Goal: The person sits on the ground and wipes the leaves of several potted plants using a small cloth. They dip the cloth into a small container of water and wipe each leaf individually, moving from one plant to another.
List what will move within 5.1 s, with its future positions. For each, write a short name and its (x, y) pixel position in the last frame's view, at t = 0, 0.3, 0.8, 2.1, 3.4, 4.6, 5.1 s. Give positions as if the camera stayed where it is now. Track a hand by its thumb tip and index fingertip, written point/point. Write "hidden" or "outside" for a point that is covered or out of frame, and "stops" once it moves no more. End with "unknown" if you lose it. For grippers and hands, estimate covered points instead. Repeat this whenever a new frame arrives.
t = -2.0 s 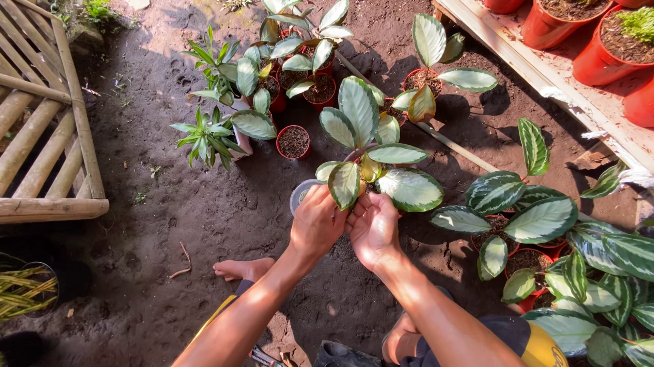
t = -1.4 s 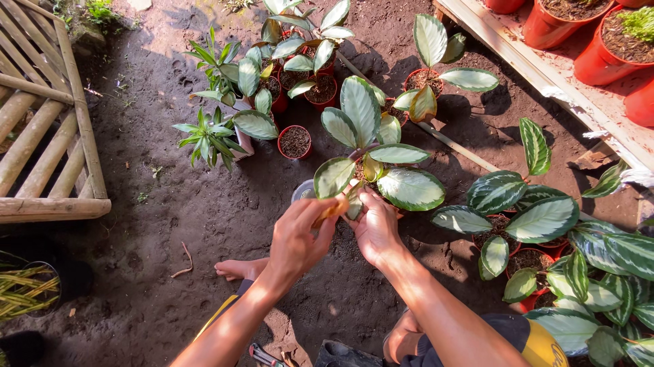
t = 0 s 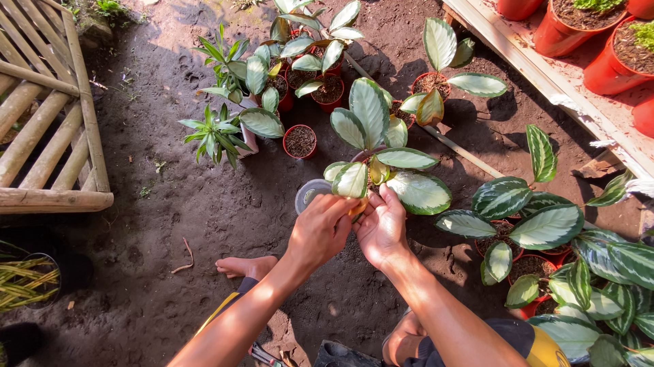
small orange sponge cloth: (359, 208) (351, 201) (358, 206) (340, 219) (338, 221) (317, 208) (270, 165)
left hand: (349, 215)/(357, 200) (340, 211)/(344, 195) (349, 215)/(355, 198) (331, 229)/(339, 213) (329, 231)/(333, 217) (321, 212)/(318, 204) (269, 160)/(273, 146)
right hand: (387, 185)/(357, 185) (377, 187)/(358, 184) (389, 183)/(355, 184) (368, 191)/(353, 188) (368, 194)/(360, 186) (371, 105)/(393, 87) (376, 109)/(372, 108)

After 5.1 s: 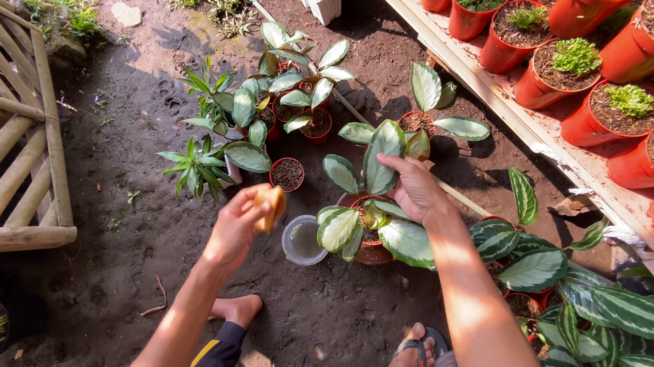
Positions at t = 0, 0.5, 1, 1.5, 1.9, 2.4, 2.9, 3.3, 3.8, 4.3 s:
small orange sponge cloth: (270, 207) (395, 182) (396, 158) (394, 183) (392, 122) (394, 121) (389, 122) (408, 148) (399, 157) (388, 133)
left hand: (270, 203)/(272, 187) (375, 187)/(393, 182) (378, 165)/(394, 162) (378, 192)/(394, 187) (382, 141)/(397, 133) (381, 136)/(398, 128) (376, 132)/(393, 126) (386, 160)/(409, 151) (373, 174)/(395, 168) (369, 142)/(386, 137)
right hand: (379, 156)/(373, 153) (410, 146)/(391, 142) (417, 141)/(381, 143) (421, 141)/(385, 140) (429, 140)/(385, 140) (437, 138)/(385, 139) (437, 137)/(388, 136) (440, 135)/(392, 131) (419, 140)/(373, 149) (379, 172)/(371, 167)

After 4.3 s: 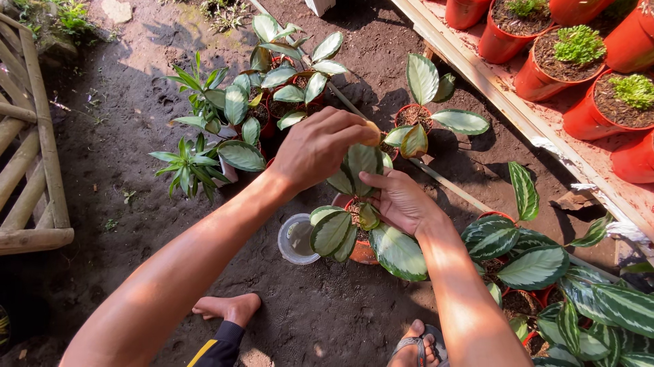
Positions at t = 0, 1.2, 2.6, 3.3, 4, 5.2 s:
small orange sponge cloth: (371, 134) (366, 172) (371, 181) (368, 168) (354, 120) hidden
left hand: (352, 144)/(369, 138) (356, 177)/(362, 174) (356, 171)/(371, 178) (352, 165)/(368, 168) (340, 128)/(358, 124) (354, 164)/(365, 165)
right hand: (366, 173)/(358, 167) (386, 158)/(367, 161) (384, 154)/(370, 152) (389, 155)/(370, 153) (388, 155)/(366, 152) (394, 150)/(373, 145)

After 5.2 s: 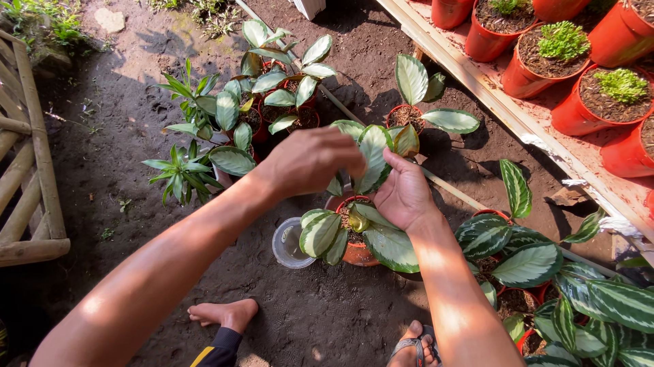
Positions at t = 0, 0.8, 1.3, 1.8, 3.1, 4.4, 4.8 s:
small orange sponge cloth: hidden (389, 169) (365, 159) (374, 133) (374, 166) (392, 127) (395, 167)
left hand: (347, 163)/(358, 164) (371, 179)/(392, 166) (345, 155)/(369, 159) (355, 135)/(375, 129) (355, 177)/(377, 167) (377, 135)/(393, 120) (378, 173)/(395, 169)
right hand: (387, 149)/(367, 144) (417, 140)/(380, 141) (394, 144)/(375, 137) (397, 145)/(375, 137) (395, 148)/(376, 141) (407, 141)/(386, 129) (412, 137)/(394, 136)

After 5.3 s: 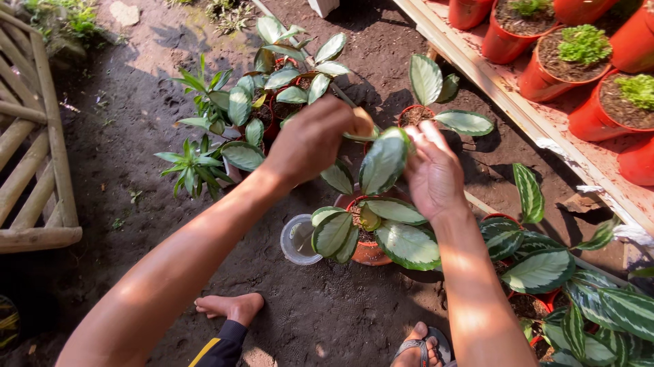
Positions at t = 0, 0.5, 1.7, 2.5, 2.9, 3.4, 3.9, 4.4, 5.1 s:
small orange sponge cloth: (361, 122) (295, 238) (293, 241) (337, 196) (302, 153) (311, 159) (321, 165) (318, 143) (336, 191)
left hand: (346, 132)/(360, 132) (299, 242)/(299, 235) (299, 243)/(302, 236) (323, 212)/(340, 198) (297, 165)/(300, 148) (326, 200)/(337, 180) (312, 181)/(317, 165) (314, 156)/(315, 139) (321, 209)/(337, 199)
right hand: (423, 137)/(421, 118) (347, 159)/(347, 146) (325, 181)/(336, 174) (352, 162)/(338, 164) (336, 174)/(335, 164) (359, 154)/(339, 158) (346, 169)/(340, 156) (340, 181)/(339, 157) (352, 173)/(347, 177)

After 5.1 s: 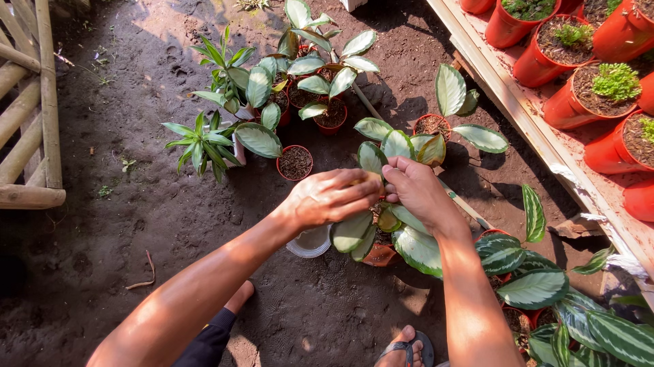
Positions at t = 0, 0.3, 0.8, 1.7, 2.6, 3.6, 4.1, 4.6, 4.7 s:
small orange sponge cloth: (376, 183) (376, 177) (378, 170) (391, 184) (390, 179) (390, 163) (391, 156) (387, 190) (379, 190)
left hand: (357, 199)/(377, 192) (357, 198)/(380, 188) (360, 195)/(381, 181) (370, 197)/(392, 183) (374, 197)/(390, 187) (372, 186)/(390, 168) (374, 180)/(390, 162) (371, 209)/(392, 196) (368, 204)/(386, 193)
right hand: (386, 168)/(378, 172) (387, 166)/(378, 170) (388, 166)/(379, 170) (405, 146)/(376, 165) (408, 142)/(379, 159) (405, 147)/(378, 152) (400, 152)/(379, 149) (393, 157)/(383, 149) (393, 157)/(383, 150)

